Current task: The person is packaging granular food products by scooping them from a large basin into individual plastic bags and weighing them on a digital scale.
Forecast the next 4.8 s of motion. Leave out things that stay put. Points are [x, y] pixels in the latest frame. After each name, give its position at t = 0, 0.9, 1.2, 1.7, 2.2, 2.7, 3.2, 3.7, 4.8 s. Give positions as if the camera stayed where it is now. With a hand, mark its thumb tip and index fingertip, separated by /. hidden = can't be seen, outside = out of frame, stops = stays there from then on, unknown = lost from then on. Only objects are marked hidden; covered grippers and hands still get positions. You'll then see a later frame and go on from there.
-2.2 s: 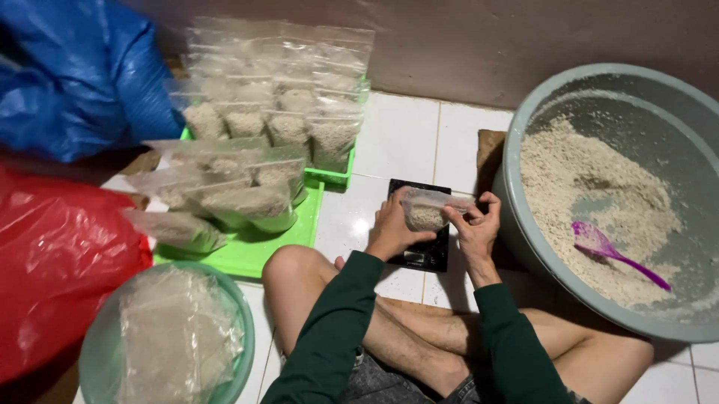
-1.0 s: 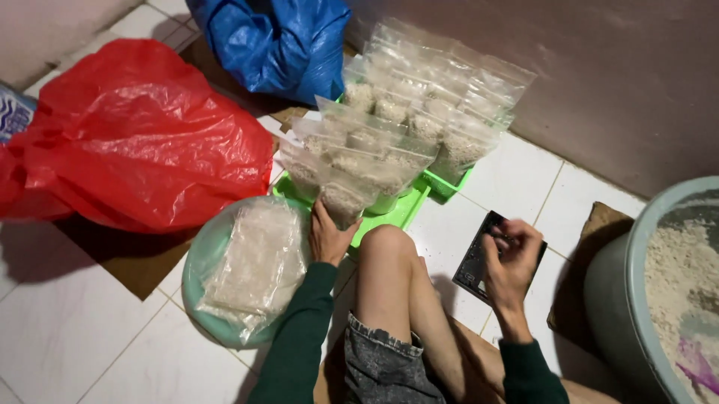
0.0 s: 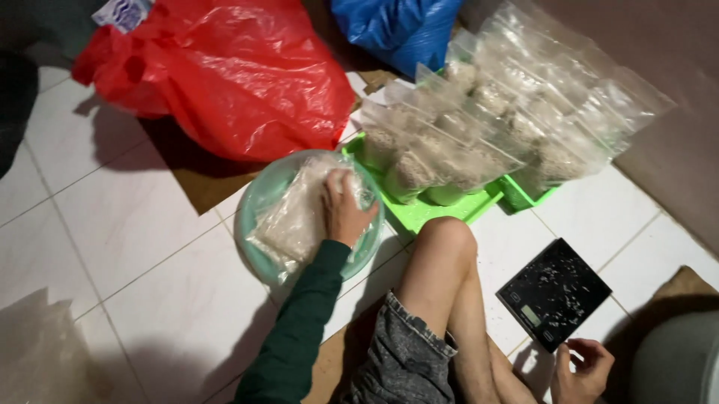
clear plastic zip bag: [309, 211] [390, 163] [585, 256] [581, 339] [601, 326] [638, 340] [650, 345] [604, 347] [597, 360]
left hand: [376, 202]/[352, 172] [409, 194]/[364, 123] [574, 294]/[605, 202] [570, 372]/[626, 329] [591, 366]/[627, 307] [593, 314]/[605, 312] [582, 332]/[630, 292] [579, 300]/[578, 308] [574, 283]/[579, 293]
right hand: [565, 349]/[586, 343] [551, 347]/[569, 338] [528, 346]/[547, 334] [531, 359]/[613, 345] [576, 350]/[638, 356] [647, 355]/[710, 367] [596, 326]/[704, 340] [586, 349]/[692, 346] [595, 390]/[670, 366]

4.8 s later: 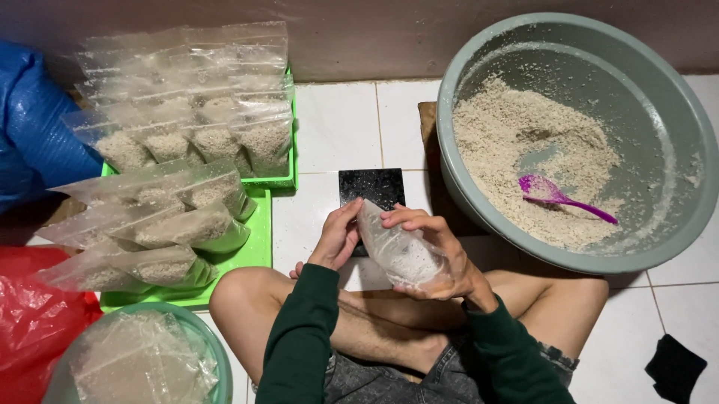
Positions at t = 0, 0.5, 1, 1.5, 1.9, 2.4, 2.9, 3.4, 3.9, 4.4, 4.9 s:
clear plastic zip bag: [399, 247] [405, 232] [402, 236] [407, 216] [388, 223] [503, 205] [523, 162] [516, 164] stops
purple plastic scoop: [559, 198] [559, 198] [559, 198] [559, 198] [559, 198] [559, 198] [536, 195] [532, 197] [559, 137] [525, 182] [563, 199]
left hand: [355, 201]/[368, 201] [362, 205]/[373, 202] [371, 220]/[380, 217] [397, 261]/[372, 180] [407, 257]/[386, 183] [528, 252]/[521, 143] [545, 190]/[527, 123] [535, 195]/[517, 120] [538, 192]/[510, 115] [532, 198]/[510, 124] [529, 199]/[506, 125]
right hand: [394, 289]/[403, 230] [387, 273]/[413, 220] [389, 280]/[403, 230] [388, 248]/[412, 179] [398, 281]/[412, 185] [468, 225]/[472, 214] [568, 190]/[573, 201] [552, 196]/[557, 201] [576, 139]/[581, 153] [541, 184]/[553, 193] [591, 208]/[584, 227]

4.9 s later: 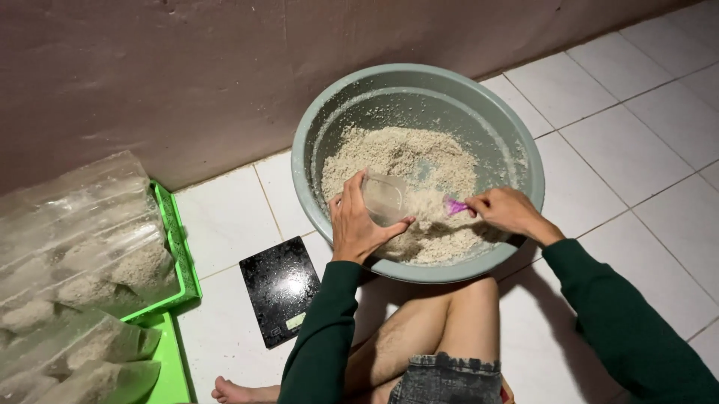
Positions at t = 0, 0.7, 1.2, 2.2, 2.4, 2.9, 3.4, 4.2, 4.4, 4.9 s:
purple plastic scoop: [452, 206] [425, 179] [419, 173] [412, 180] [423, 162] [467, 201] [431, 209] [444, 161] [426, 170] [414, 173]
right hand: [475, 206]/[478, 223] [451, 178]/[453, 201] [448, 180]/[454, 189] [438, 188]/[447, 183] [464, 175]/[463, 178] [489, 193]/[491, 198] [451, 206]/[456, 215] [479, 167]/[478, 179] [465, 178]/[459, 182] [442, 187]/[451, 180]

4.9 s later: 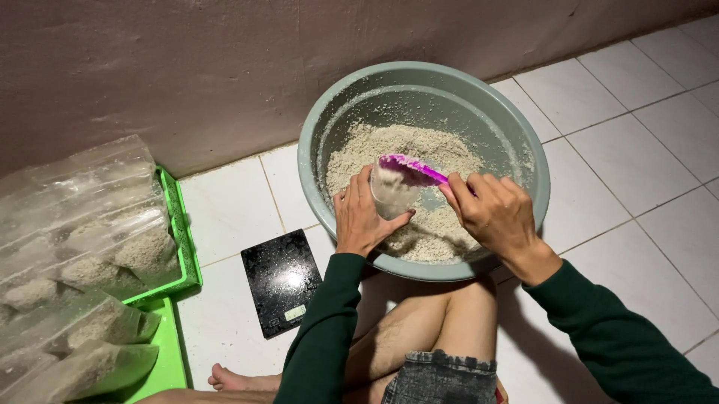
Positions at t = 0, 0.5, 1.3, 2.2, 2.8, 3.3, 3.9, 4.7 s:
purple plastic scoop: [420, 169] [421, 168] [462, 206] [448, 200] [437, 167] [426, 166] [417, 171] [441, 152]
right hand: [447, 184]/[456, 178] [457, 185]/[467, 178] [482, 193]/[487, 201] [466, 202]/[466, 214] [469, 170]/[466, 183] [454, 178]/[458, 176] [448, 184]/[456, 184] [479, 167]/[479, 165]

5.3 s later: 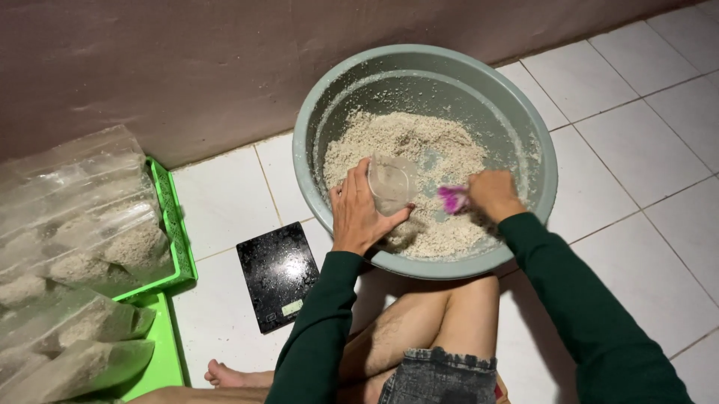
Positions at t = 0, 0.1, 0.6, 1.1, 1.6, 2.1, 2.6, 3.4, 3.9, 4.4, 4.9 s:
purple plastic scoop: [454, 199] [438, 203] [434, 206] [445, 189] [442, 156] [426, 166] [422, 168] [428, 164] [483, 141] [429, 119] [434, 184]
right hand: [472, 180]/[479, 193] [461, 190]/[466, 196] [455, 201]/[464, 211] [474, 190]/[471, 198] [480, 167]/[475, 172] [461, 178]/[459, 181] [457, 179]/[462, 183] [470, 181]/[476, 177] [504, 150]/[507, 157] [448, 115]/[455, 133] [455, 178]/[462, 181]

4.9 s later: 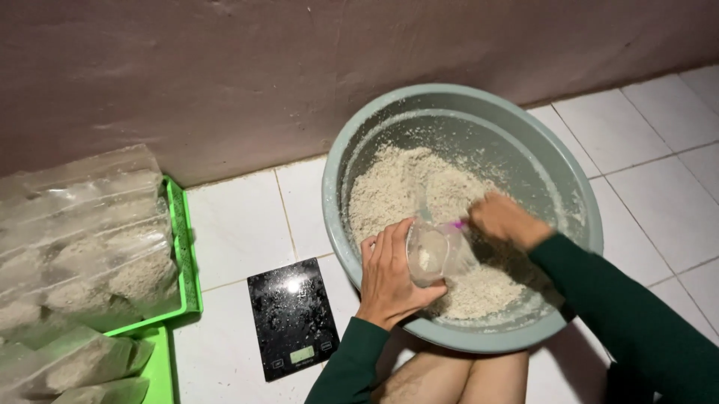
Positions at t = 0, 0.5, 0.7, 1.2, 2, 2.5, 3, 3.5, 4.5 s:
clear plastic zip bag: [436, 252] [427, 250] [424, 247] [454, 280] [387, 240] [386, 240] [390, 235] [398, 231] [404, 239]
purple plastic scoop: [458, 224] [411, 143] [391, 158] [466, 228] [362, 204] [449, 230] [474, 259] [451, 279] [442, 150]
left hand: [445, 285]/[413, 217] [448, 276]/[407, 214] [445, 275]/[402, 214] [456, 310]/[446, 237] [415, 251]/[368, 213] [414, 253]/[369, 214] [419, 251]/[371, 213] [426, 252]/[379, 206] [424, 263]/[387, 214]
right hand: [482, 220]/[488, 224] [442, 142]/[433, 137] [411, 157]/[418, 156] [492, 216]/[488, 217] [379, 188]/[378, 192] [470, 223]/[473, 227] [517, 231]/[500, 237] [476, 273]/[469, 270] [465, 156]/[461, 162]

